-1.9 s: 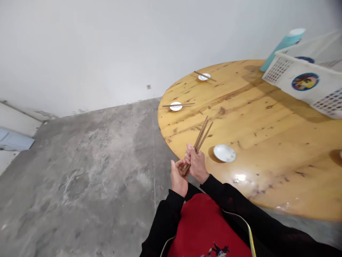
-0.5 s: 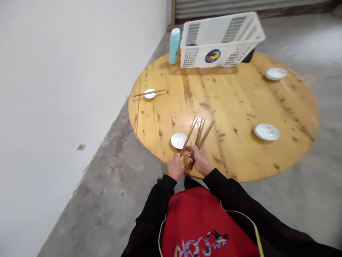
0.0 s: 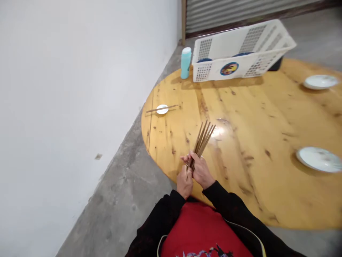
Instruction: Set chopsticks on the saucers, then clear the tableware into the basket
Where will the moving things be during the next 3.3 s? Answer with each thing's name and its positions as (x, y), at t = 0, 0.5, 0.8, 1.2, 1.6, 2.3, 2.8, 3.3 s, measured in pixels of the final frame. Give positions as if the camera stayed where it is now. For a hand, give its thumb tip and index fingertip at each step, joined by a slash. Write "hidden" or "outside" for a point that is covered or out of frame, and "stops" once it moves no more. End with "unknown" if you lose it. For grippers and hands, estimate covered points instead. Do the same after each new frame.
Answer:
bundle of wooden chopsticks: (201, 145) (213, 138) (201, 138) (188, 125) (193, 129) (188, 132) (185, 145) (214, 165)
pair of wooden chopsticks: (162, 109) (162, 109) (167, 109) (186, 125) hidden hidden hidden hidden
left hand: (190, 168)/(193, 166) (160, 121)/(161, 120) (153, 112)/(153, 112) (171, 134)/(172, 137) (178, 135)/(182, 143) (183, 114)/(189, 115) (179, 112)/(188, 117) (159, 110)/(161, 113)
right hand: (189, 148)/(191, 158) (193, 139)/(201, 151) (186, 136)/(190, 147) (180, 120)/(180, 129) (185, 124)/(185, 134) (177, 131)/(181, 144) (176, 147)/(183, 157) (194, 162)/(198, 177)

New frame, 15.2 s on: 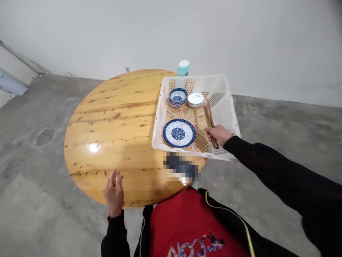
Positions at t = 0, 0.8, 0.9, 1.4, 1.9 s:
bundle of wooden chopsticks: (211, 125) (207, 132) stops
left hand: (119, 175)/(117, 171) (132, 193)/(133, 191) (134, 192)/(135, 190) stops
right hand: (203, 131)/(206, 130) (200, 136)/(201, 139) (200, 136)/(203, 140) (202, 142)/(204, 142) (206, 140)/(207, 140)

